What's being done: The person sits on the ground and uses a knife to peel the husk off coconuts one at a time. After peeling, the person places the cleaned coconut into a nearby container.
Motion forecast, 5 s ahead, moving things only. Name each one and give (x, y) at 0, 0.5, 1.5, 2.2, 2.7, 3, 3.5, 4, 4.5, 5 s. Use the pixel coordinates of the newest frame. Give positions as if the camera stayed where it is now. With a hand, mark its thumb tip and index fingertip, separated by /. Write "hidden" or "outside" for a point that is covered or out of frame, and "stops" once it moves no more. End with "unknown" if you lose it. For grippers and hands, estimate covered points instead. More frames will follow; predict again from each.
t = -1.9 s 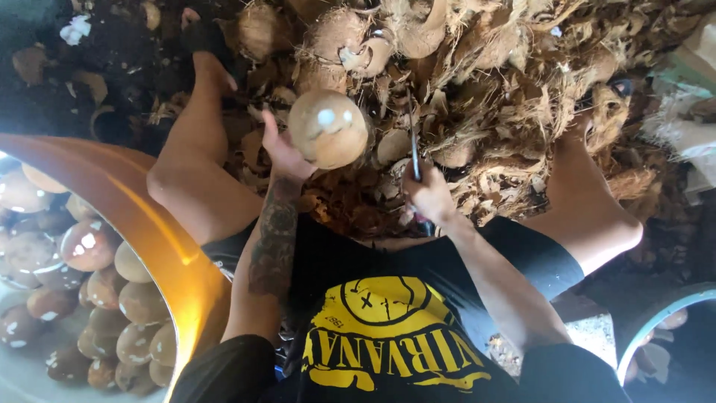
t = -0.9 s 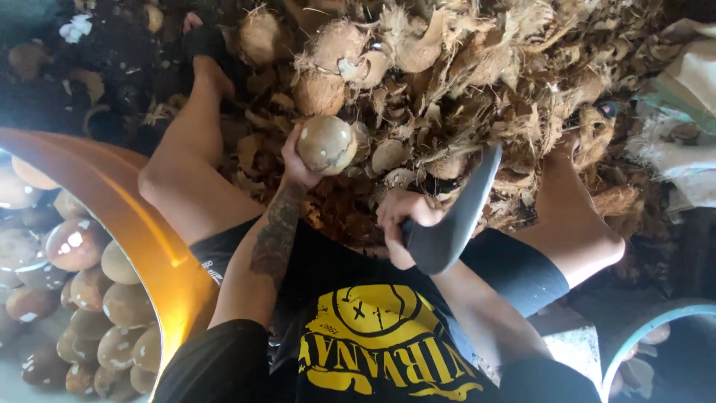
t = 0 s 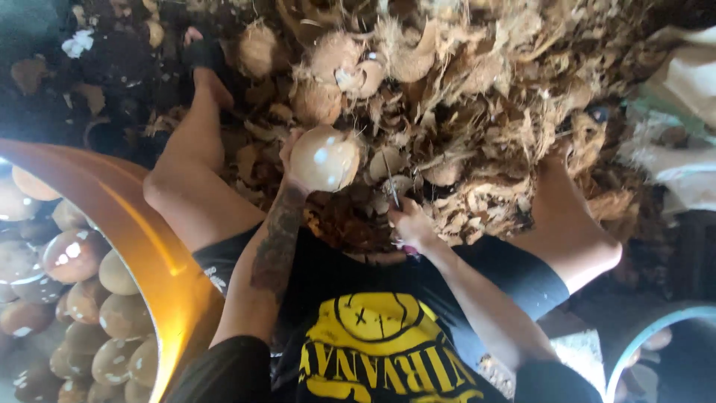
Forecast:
smooth coconut with white spots: (326, 159) (334, 147) (336, 151) (335, 146) (336, 150) (329, 139) (342, 147) (333, 145) (330, 152) (319, 154)
curved knife with purple handle: (394, 195) (383, 190) (449, 208) (373, 180) (416, 191) (410, 165) (381, 186) (366, 180) (463, 221) (426, 160)
left hand: (296, 120)/(318, 123) (313, 133)/(331, 133) (315, 124)/(332, 129) (312, 123)/(330, 128) (317, 120)/(332, 127) (300, 115)/(326, 112) (311, 126)/(329, 127) (309, 120)/(329, 123) (311, 128)/(325, 126) (297, 131)/(323, 132)
right hand: (388, 208)/(386, 214) (376, 201)/(381, 197) (384, 193)/(387, 191) (378, 206)/(378, 202) (372, 192)/(372, 190) (398, 183)/(394, 190) (376, 216)/(378, 212) (383, 213)/(379, 206) (378, 206)/(387, 204) (392, 194)/(389, 196)

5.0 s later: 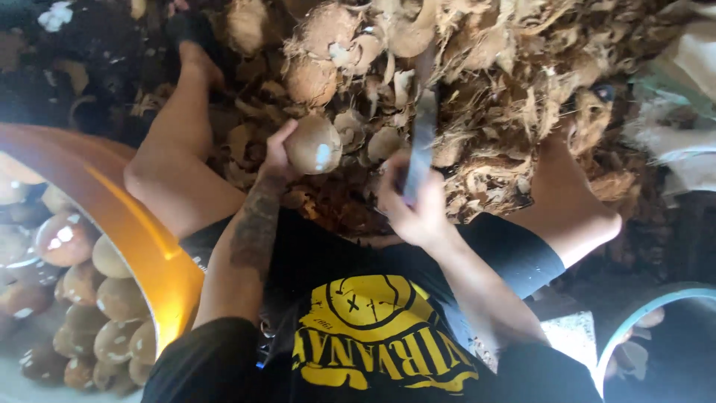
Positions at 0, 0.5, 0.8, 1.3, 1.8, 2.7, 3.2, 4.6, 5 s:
smooth coconut with white spots: (312, 144) (310, 144) (315, 148) (315, 134) (317, 138) (315, 132) (319, 141) (329, 152) (332, 152)
curved knife with purple handle: (421, 151) (381, 154) (429, 213) (385, 162) (369, 163) (346, 172) (375, 149) (357, 152) (349, 153)
left hand: (288, 121)/(316, 121) (262, 122)/(302, 108) (297, 125)/(313, 127) (292, 115)/(308, 115) (290, 114)/(307, 111) (287, 110)/(310, 111) (292, 115)/(309, 118) (325, 132)/(332, 117) (330, 135)/(327, 122)
right hand: (386, 187)/(383, 189) (375, 190)/(374, 195) (364, 198)/(367, 181) (368, 195)/(365, 188) (370, 197)/(369, 181) (359, 195)/(355, 185) (364, 173)/(366, 162) (351, 178)/(361, 175) (340, 177)/(353, 179)

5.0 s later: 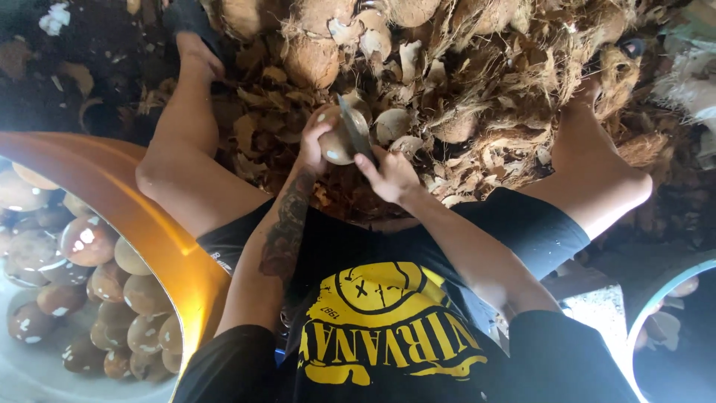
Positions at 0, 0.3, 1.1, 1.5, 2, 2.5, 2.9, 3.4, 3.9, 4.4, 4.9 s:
smooth coconut with white spots: (340, 134) (344, 138) (351, 133) (357, 139) (344, 132) (320, 118) (77, 208) (52, 233) (60, 159) (26, 181) hidden
curved knife with purple handle: (358, 134) (363, 134) (381, 119) (394, 121) (387, 129) (348, 157) stops
left hand: (337, 117)/(333, 103) (343, 122)/(332, 105) (348, 121)/(343, 104) (348, 123)/(352, 103) (328, 107)/(340, 104) (286, 90)/(303, 84) (86, 235)/(26, 209) (23, 226)/(19, 227) (32, 170)/(33, 167) (13, 209)/(19, 201) (11, 90)/(10, 82)
right hand: (350, 160)/(363, 161) (349, 153)/(366, 162) (372, 142)/(380, 155) (383, 134)/(397, 144) (383, 162)/(408, 134) (296, 117)/(326, 82) (62, 189)/(65, 156) (141, 218)/(71, 217) (154, 216)/(70, 176) (134, 211)/(75, 162) outside

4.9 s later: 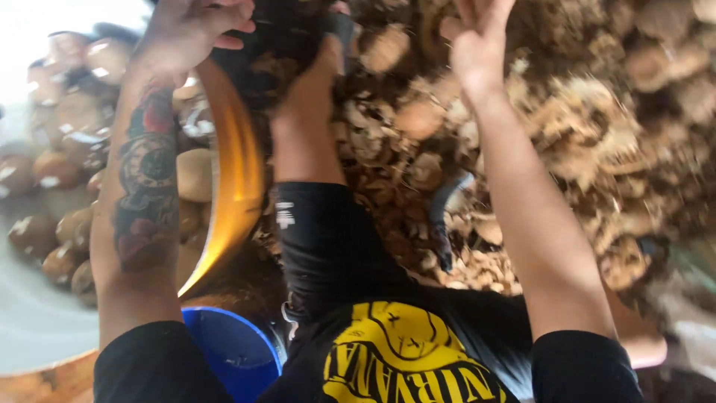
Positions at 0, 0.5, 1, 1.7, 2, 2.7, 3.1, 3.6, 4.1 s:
curved knife with purple handle: (442, 215) (442, 215) (466, 203) outside outside outside outside (715, 196) (458, 220)
brown fibrous coconut: (496, 231) (496, 231) (496, 231) (496, 231) (496, 231) (487, 232) (496, 219) (425, 178) (399, 155)
left hand: (247, 14)/(245, 7) (416, 146)/(413, 133) (409, 154)/(405, 137) (463, 201)/(469, 195) (484, 230)/(504, 229) (475, 248)/(508, 223) (503, 232)/(504, 200) (424, 141)/(434, 150) (381, 137)/(399, 143)
right hand: (447, 27)/outside (449, 239)/(455, 234) (444, 247)/(451, 229) (646, 258)/(641, 262) (708, 255)/(701, 255) outside (679, 217)/(678, 222) (579, 218)/(579, 223) (424, 246)/(423, 250)

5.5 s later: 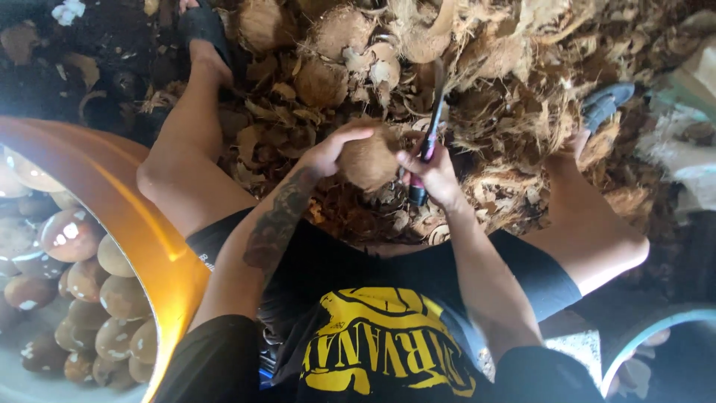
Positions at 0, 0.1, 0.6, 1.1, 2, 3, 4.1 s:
curved knife with purple handle: (433, 123) (432, 118) (529, 204) (397, 177) (430, 198) (436, 177) (394, 190)
brown fibrous coconut: (368, 156) (357, 145) (330, 143) (316, 135) (326, 143) stops
left hand: (377, 128)/(378, 117) (349, 117)/(358, 111) (308, 123)/(328, 125) (280, 117)/(316, 110) (298, 127)/(320, 122) (298, 121)/(327, 117) (292, 115)/(321, 108)
right hand: (397, 151)/(408, 153) (391, 159)/(408, 151) (400, 235)/(408, 230) (377, 221)/(383, 228) (377, 226)/(379, 233) (386, 235)/(395, 244) (391, 224)/(393, 229)

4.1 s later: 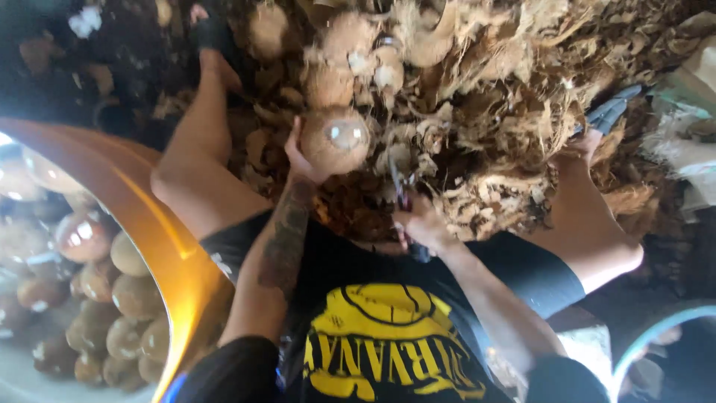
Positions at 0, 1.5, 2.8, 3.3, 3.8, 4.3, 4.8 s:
curved knife with purple handle: (398, 188) (470, 189) (459, 189) (368, 176) (379, 187) (353, 181) (390, 192)
brown fibrous coconut: (335, 140) (338, 151) (340, 151) (345, 144) (342, 147) (340, 136) (353, 143)
left hand: (300, 113)/(328, 107) (315, 122)/(337, 124) (327, 125)/(336, 129) (331, 122)/(345, 120) (324, 123)/(340, 124) (315, 118)/(339, 116) (366, 151)/(359, 113)
right hand: (394, 222)/(396, 227) (398, 214)/(402, 220) (396, 225)/(398, 234) (377, 242)/(384, 231) (383, 227)/(388, 233) (357, 243)/(361, 243) (373, 227)/(374, 235)

